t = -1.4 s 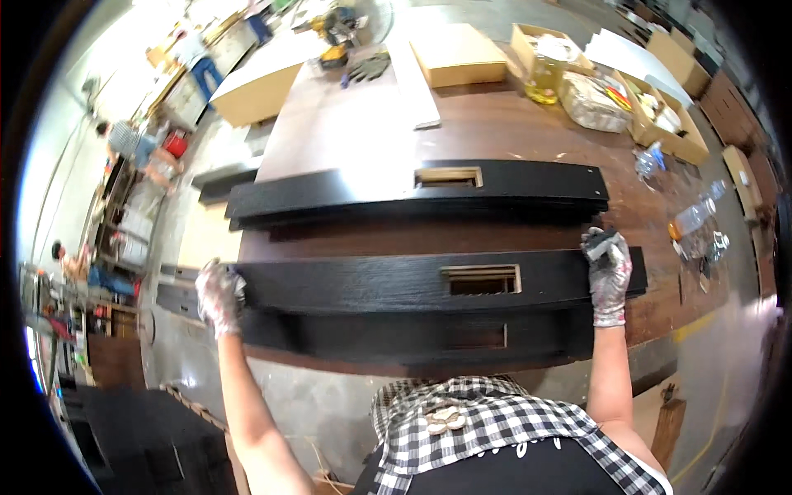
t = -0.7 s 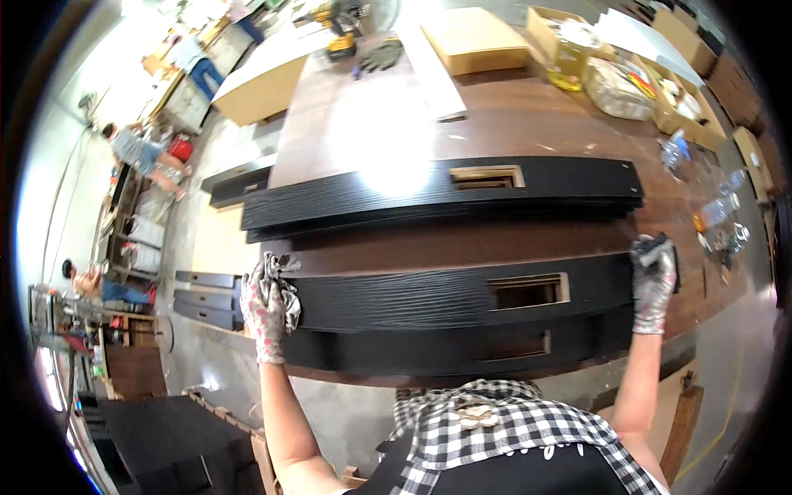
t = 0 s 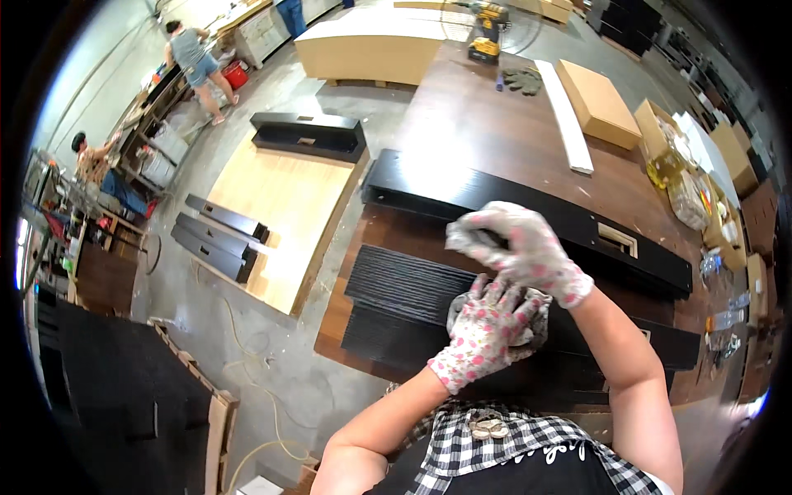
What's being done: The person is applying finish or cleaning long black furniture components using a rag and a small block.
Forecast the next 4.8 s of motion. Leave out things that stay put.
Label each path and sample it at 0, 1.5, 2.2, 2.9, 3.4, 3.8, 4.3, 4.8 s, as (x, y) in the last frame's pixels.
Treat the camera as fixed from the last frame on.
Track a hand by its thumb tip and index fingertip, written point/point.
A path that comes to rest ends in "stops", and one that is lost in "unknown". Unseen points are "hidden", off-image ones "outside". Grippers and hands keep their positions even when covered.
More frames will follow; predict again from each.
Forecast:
crumpled gray rag: (520, 324) (511, 336) (502, 344) (504, 351) (508, 353) (500, 358) (495, 358) (538, 348)
small gray block: (468, 238) (371, 237) (374, 242) (380, 247) (368, 235) (426, 258) (524, 287) (580, 300)
left hand: (530, 347)/(537, 296) (517, 370)/(546, 337) (510, 375)/(538, 349) (513, 377)/(535, 351) (520, 378)/(540, 346) (504, 379)/(527, 356) (502, 377)/(521, 352) (541, 365)/(548, 342)
right hand: (468, 252)/(467, 229) (373, 244)/(376, 233) (380, 254)/(383, 243) (391, 257)/(397, 251) (381, 240)/(383, 235) (434, 268)/(436, 255) (534, 303)/(536, 290) (587, 314)/(587, 307)

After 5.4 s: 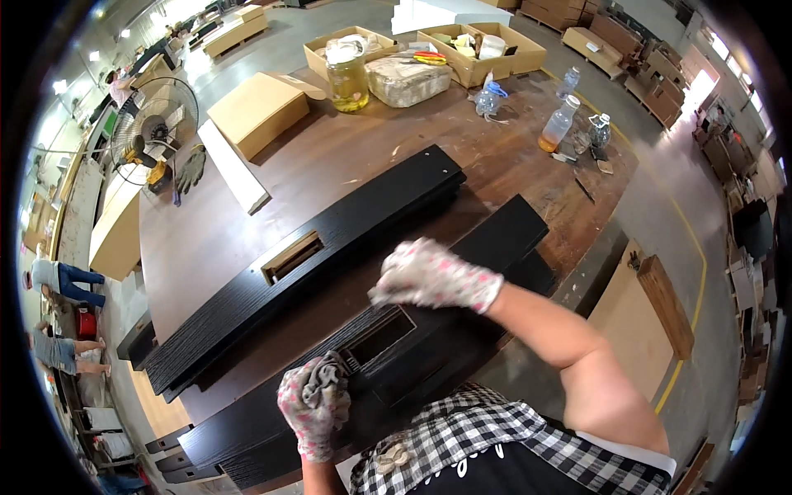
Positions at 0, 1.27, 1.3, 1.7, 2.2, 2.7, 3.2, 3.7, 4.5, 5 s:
crumpled gray rag: (324, 379) (313, 385) (312, 384) (323, 389) (353, 437) (292, 489) outside (305, 467) (376, 398) (263, 420)
small gray block: (379, 295) (555, 232) (552, 229) (494, 288) (458, 311) (270, 436) (204, 460) (357, 378) (536, 223) (441, 239)
left hand: (335, 381)/(320, 363) (324, 378)/(315, 368) (321, 378)/(314, 369) (327, 384)/(319, 370) (368, 439)/(352, 423) (304, 492)/(290, 475) outside/(273, 486) (318, 474)/(310, 455) (385, 400)/(363, 378) (263, 423)/(236, 401)
right hand: (390, 301)/(388, 290) (551, 240)/(554, 230) (554, 238)/(556, 228) (501, 288)/(502, 275) (457, 323)/(462, 305) (280, 447)/(267, 436) (217, 466)/(211, 461) (359, 387)/(355, 375) (534, 230)/(538, 221) (443, 238)/(441, 224)

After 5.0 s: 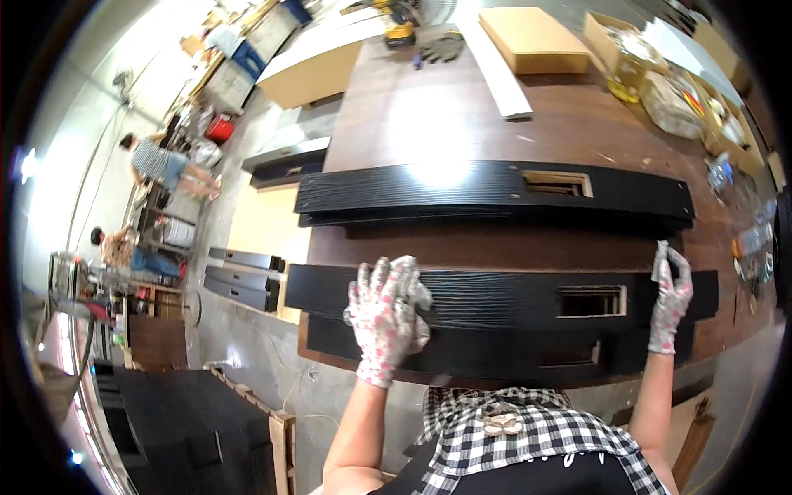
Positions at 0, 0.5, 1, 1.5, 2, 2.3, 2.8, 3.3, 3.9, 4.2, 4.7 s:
crumpled gray rag: (412, 303) (371, 283) (336, 278) (427, 295) (386, 292) (478, 292) (561, 299) (639, 278) (669, 305) (702, 307) (701, 303)
left hand: (407, 306)/(399, 269) (351, 281)/(351, 254) (334, 284)/(332, 254) (453, 296)/(455, 255) (385, 272)/(392, 245) (486, 293)/(486, 261) (565, 289)/(568, 262) (620, 284)/(646, 261) (653, 324)/(674, 317) (688, 317)/(706, 311) (688, 319)/(709, 304)
right hand: (664, 260)/(666, 248) (669, 260)/(671, 249) (665, 262)/(669, 249) (658, 260)/(665, 250) (658, 262)/(665, 251) (656, 262)/(663, 252) (656, 278)/(662, 265) (448, 310)/(450, 299) (541, 353)/(538, 334) (581, 358)/(576, 348) (588, 348)/(582, 342)

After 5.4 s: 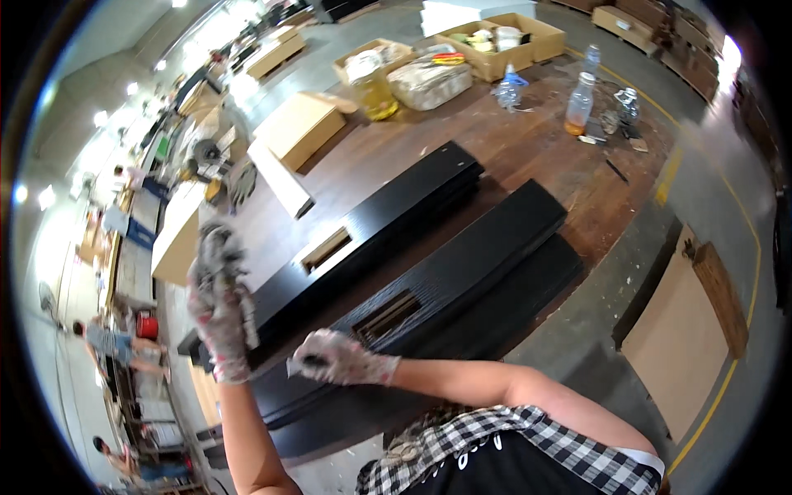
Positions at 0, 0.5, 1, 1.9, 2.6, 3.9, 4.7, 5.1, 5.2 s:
crumpled gray rag: (224, 270) (373, 353) (369, 360) (333, 367) (307, 395) (248, 438) (247, 438) (238, 451) (248, 440)
small gray block: (297, 365) (456, 269) (549, 218) (451, 225) (313, 293) (250, 403) stops
long black slotted board: (337, 346) (351, 339) (357, 339) (377, 356) (372, 336) stops
left hand: (231, 275)/(227, 254) (379, 360)/(375, 333) (358, 366)/(358, 345) (344, 387)/(328, 359) (306, 409)/(285, 388) (250, 439)/(238, 432) (246, 435)/(236, 430) (238, 445)/(229, 440) (246, 440)/(234, 433)
right hand: (302, 369)/(303, 359) (461, 276)/(454, 260) (554, 225)/(553, 209) (454, 224)/(451, 208) (321, 300)/(317, 291) (259, 403)/(246, 395) (256, 412)/(242, 400) stops

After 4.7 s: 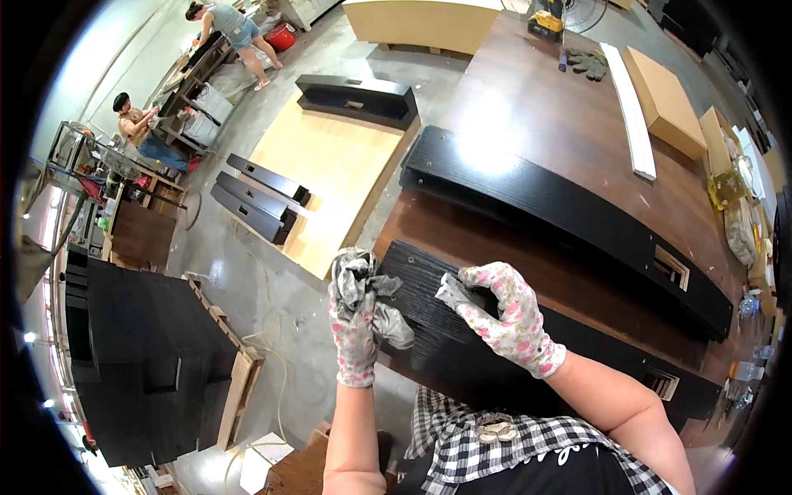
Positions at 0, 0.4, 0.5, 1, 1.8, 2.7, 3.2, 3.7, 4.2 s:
crumpled gray rag: (365, 291) (328, 291) (363, 294) (360, 287) (362, 289) hidden hidden hidden hidden
left hand: (370, 288)/(356, 264) (341, 285)/(328, 262) (361, 292)/(348, 265) (364, 289)/(358, 264) (366, 294)/(356, 264) (418, 248)/(423, 248) (427, 254)/(430, 239) (409, 254)/(406, 228) (365, 265)/(355, 235)
right hand: (460, 308)/(467, 280) (461, 305)/(469, 279) (461, 305)/(468, 278) (460, 306)/(466, 279) (449, 302)/(461, 281) (423, 276)/(437, 256) (422, 272)/(437, 246) (422, 276)/(438, 252) (427, 280)/(441, 258)

